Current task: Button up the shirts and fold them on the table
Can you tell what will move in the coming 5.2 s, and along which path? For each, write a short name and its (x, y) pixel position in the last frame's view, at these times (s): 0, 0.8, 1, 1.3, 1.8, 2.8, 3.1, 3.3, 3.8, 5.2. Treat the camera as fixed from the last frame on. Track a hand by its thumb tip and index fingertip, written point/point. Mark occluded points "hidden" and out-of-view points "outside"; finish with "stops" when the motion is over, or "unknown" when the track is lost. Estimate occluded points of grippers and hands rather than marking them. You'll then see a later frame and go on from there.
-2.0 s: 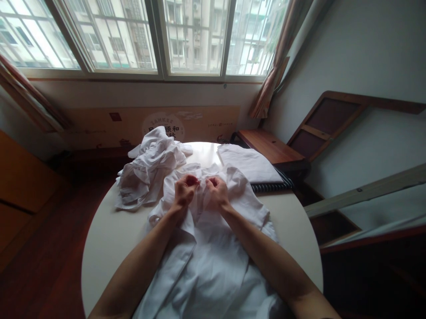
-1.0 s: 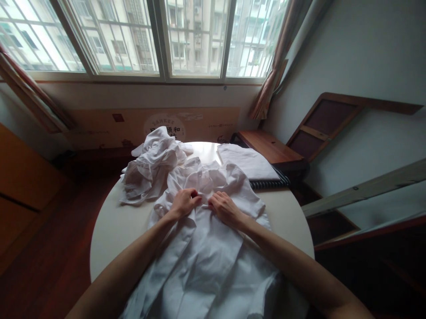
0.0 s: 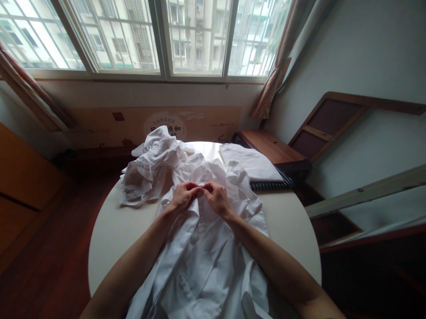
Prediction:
white button-up shirt: (206, 239) (207, 240) (206, 240) (207, 239) (207, 239) (206, 239) (207, 236) (207, 231) (210, 206) (206, 223)
left hand: (202, 189)/(201, 190) (202, 191)/(200, 192) (202, 192)/(200, 194) (203, 188)/(202, 189) (203, 191)/(202, 186) (201, 202)/(190, 190) (188, 210)/(191, 209) (183, 203)/(187, 202) (186, 183)/(187, 179) (207, 196)/(205, 195)
right hand: (203, 189)/(202, 189) (202, 191)/(200, 193) (202, 191)/(200, 193) (205, 189)/(203, 190) (202, 189)/(200, 191) (224, 198)/(230, 185) (233, 213)/(230, 207) (244, 199)/(239, 200) (240, 165)/(239, 164) (207, 192)/(206, 194)

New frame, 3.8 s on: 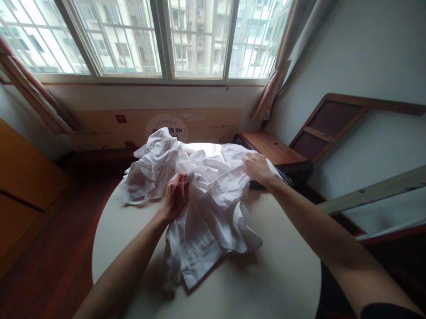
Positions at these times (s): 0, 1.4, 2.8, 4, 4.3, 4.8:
white button-up shirt: (210, 206) (206, 222) (206, 223) (205, 211) (203, 207) (207, 209)
left hand: (187, 183)/(188, 179) (208, 195)/(205, 195) (202, 195)/(204, 191) (206, 224)/(199, 218) (186, 214)/(185, 219) (166, 200)/(169, 203)
right hand: (240, 166)/(240, 165) (207, 191)/(207, 194) (206, 192)/(204, 193) (227, 216)/(222, 203) (236, 198)/(233, 199) (258, 181)/(261, 171)

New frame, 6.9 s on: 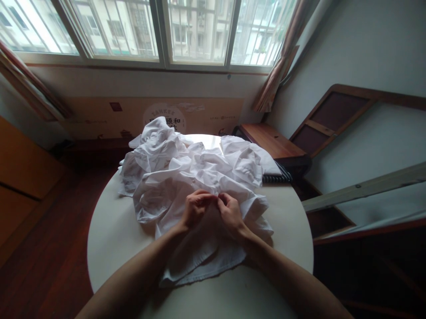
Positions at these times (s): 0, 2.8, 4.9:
white button-up shirt: (205, 202) hidden (165, 152)
white button-up shirt: (268, 162) (247, 154) (210, 217)
right hand: (215, 198)/(214, 201) (252, 160)/(265, 155) (227, 166)/(231, 154)

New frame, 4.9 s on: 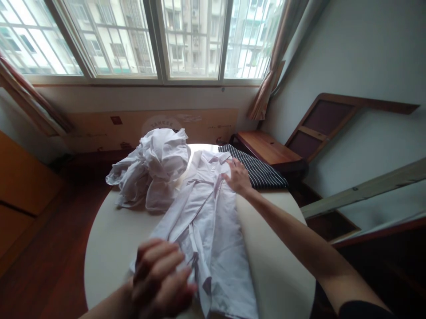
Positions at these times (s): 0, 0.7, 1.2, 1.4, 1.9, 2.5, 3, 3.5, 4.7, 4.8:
white button-up shirt: (206, 226) (214, 235) (215, 238) (213, 235) (216, 234) (216, 232) stops
left hand: (194, 279)/(192, 258) (169, 252)/(176, 249) (207, 183)/(207, 183) (203, 182)/(201, 182) (205, 177)/(205, 180) (207, 176)/(208, 176) (205, 174)/(205, 176) (209, 172)/(208, 173) (209, 173)/(212, 173) (209, 173)/(213, 172)
right hand: (224, 174)/(228, 162) (256, 202)/(254, 209) (206, 176)/(204, 178) (207, 176)/(206, 177) (208, 178)/(207, 180) (211, 182)/(211, 185) (220, 175)/(217, 176) (209, 172)/(208, 171) (209, 172)/(209, 175) (209, 171)/(211, 175)

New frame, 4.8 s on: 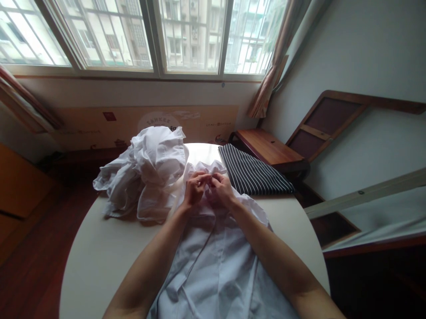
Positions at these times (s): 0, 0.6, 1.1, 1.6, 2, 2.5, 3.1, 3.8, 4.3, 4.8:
white button-up shirt: (216, 246) (216, 246) (216, 247) (216, 247) (216, 247) (216, 250) (215, 259) (214, 259) (214, 259) (211, 252)
left hand: (208, 179)/(212, 177) (209, 182)/(207, 177) (211, 183)/(208, 183) (210, 182)/(210, 182) (207, 182)/(210, 177) (201, 178)/(201, 174) (209, 199)/(210, 199) (209, 197)/(210, 199) (210, 199)/(210, 197) (190, 180)/(190, 179)
right hand: (209, 177)/(210, 181) (217, 174)/(219, 174) (209, 182)/(209, 184) (212, 180)/(210, 182) (211, 178)/(210, 182) (218, 177)/(218, 176) (212, 199)/(211, 199) (212, 197)/(211, 199) (212, 198)/(209, 200) (240, 193)/(237, 194)

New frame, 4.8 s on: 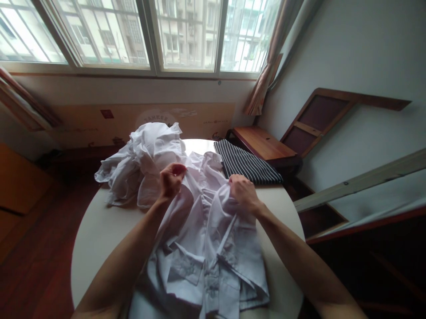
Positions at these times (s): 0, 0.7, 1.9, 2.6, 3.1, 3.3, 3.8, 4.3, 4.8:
white button-up shirt: (205, 232) (204, 229) (205, 230) (202, 225) (203, 225) (204, 223) stops
left hand: (186, 170)/(186, 169) (200, 203)/(196, 204) (202, 192)/(204, 192) (190, 185)/(190, 185) (202, 211)/(199, 212) (199, 215)/(196, 208) (200, 204)/(201, 206) (203, 198)/(206, 199) (203, 200)/(206, 199)
right hand: (231, 181)/(229, 183) (204, 195)/(202, 197) (206, 191)/(204, 191) (212, 183)/(212, 184) (214, 212)/(213, 215) (233, 205)/(232, 210) (209, 206)/(207, 208) (207, 202)/(205, 204) (208, 201)/(206, 202)

